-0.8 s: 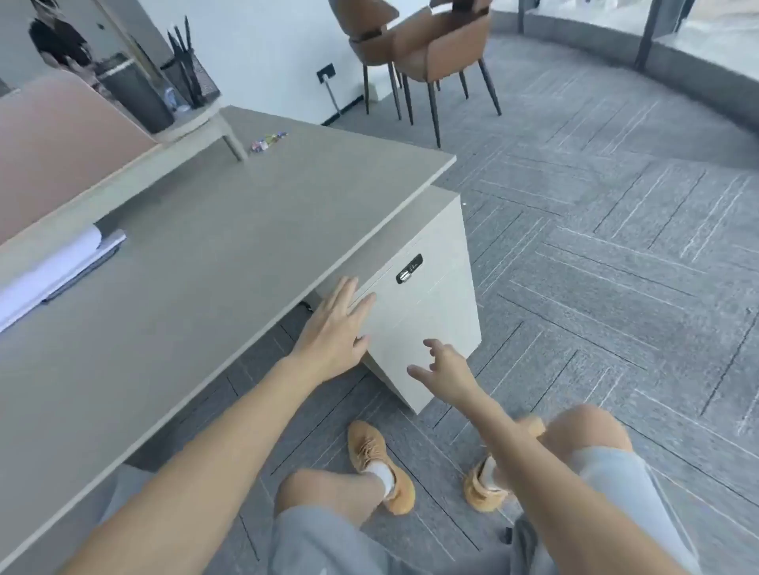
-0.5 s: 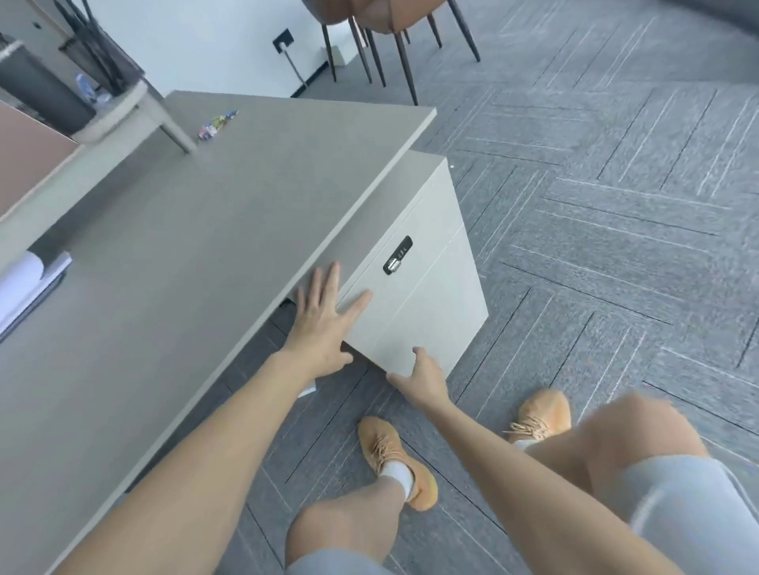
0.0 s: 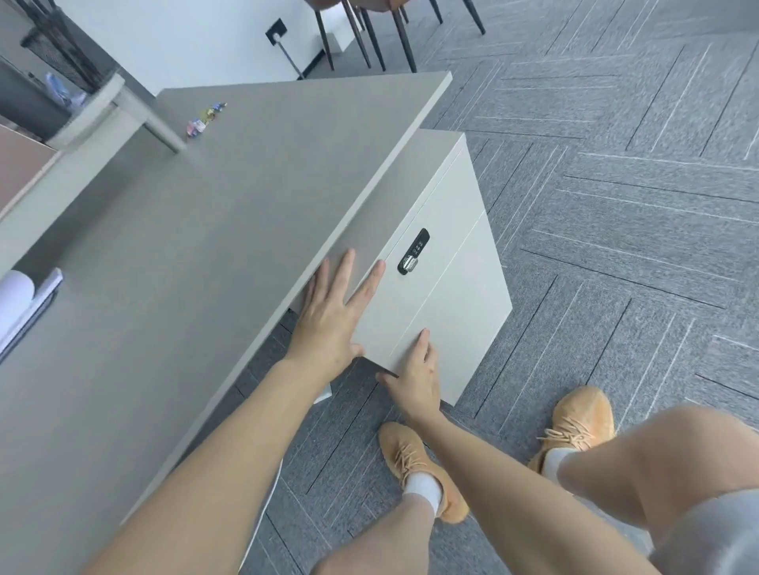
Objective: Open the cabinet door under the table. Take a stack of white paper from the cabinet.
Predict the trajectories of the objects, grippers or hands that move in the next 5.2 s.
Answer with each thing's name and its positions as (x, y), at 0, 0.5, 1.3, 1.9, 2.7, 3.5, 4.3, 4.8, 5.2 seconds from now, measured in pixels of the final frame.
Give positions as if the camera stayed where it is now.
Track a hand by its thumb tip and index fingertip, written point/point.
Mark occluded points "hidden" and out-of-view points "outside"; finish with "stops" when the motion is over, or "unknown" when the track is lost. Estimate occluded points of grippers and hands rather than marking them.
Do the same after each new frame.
grey cabinet door: (459, 311) (463, 314) (509, 297) (558, 284) (588, 267) stops
stack of white paper: hidden hidden (435, 328) (435, 328) (435, 328) (435, 328) (436, 325) (463, 342) (466, 338)
left hand: (356, 345)/(374, 261) (364, 350)/(378, 260) (390, 368)/(383, 266) (396, 363)/(381, 264) (461, 348)/(448, 314) (448, 355)/(428, 354) (454, 352)/(438, 364) (475, 378)/(458, 399) (472, 367)/(468, 366)
right hand: (379, 374)/(428, 331) (397, 385)/(438, 332) (562, 398)/(552, 356) (637, 311)/(647, 271) (530, 304)/(546, 280) (467, 322)/(476, 311) (482, 327)/(481, 319) (499, 340)/(507, 337) (501, 338)/(500, 339)

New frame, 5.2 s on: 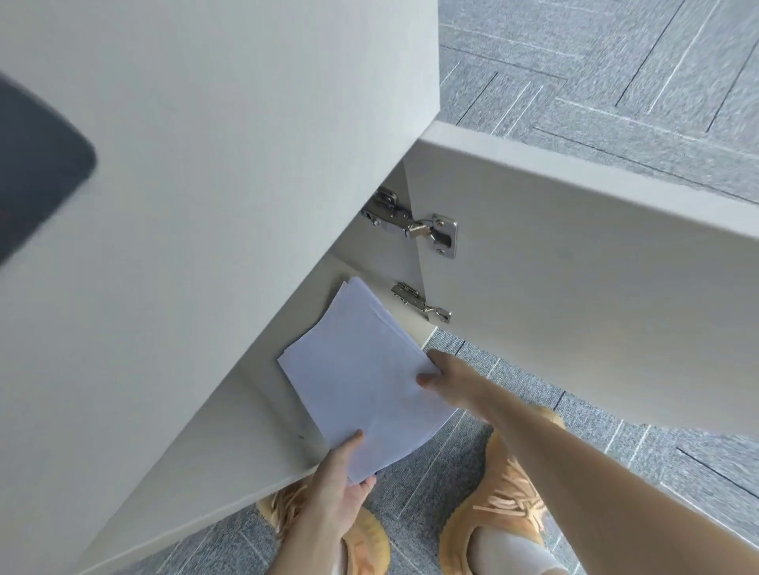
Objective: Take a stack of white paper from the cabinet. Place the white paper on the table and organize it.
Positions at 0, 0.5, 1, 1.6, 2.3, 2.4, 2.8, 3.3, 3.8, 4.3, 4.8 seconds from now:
stack of white paper: (365, 377) (413, 478) hidden hidden hidden hidden hidden hidden hidden hidden hidden
left hand: (369, 433)/(363, 425) outside/(396, 537) unknown
right hand: (421, 378)/(420, 377) (529, 484)/(506, 440) unknown

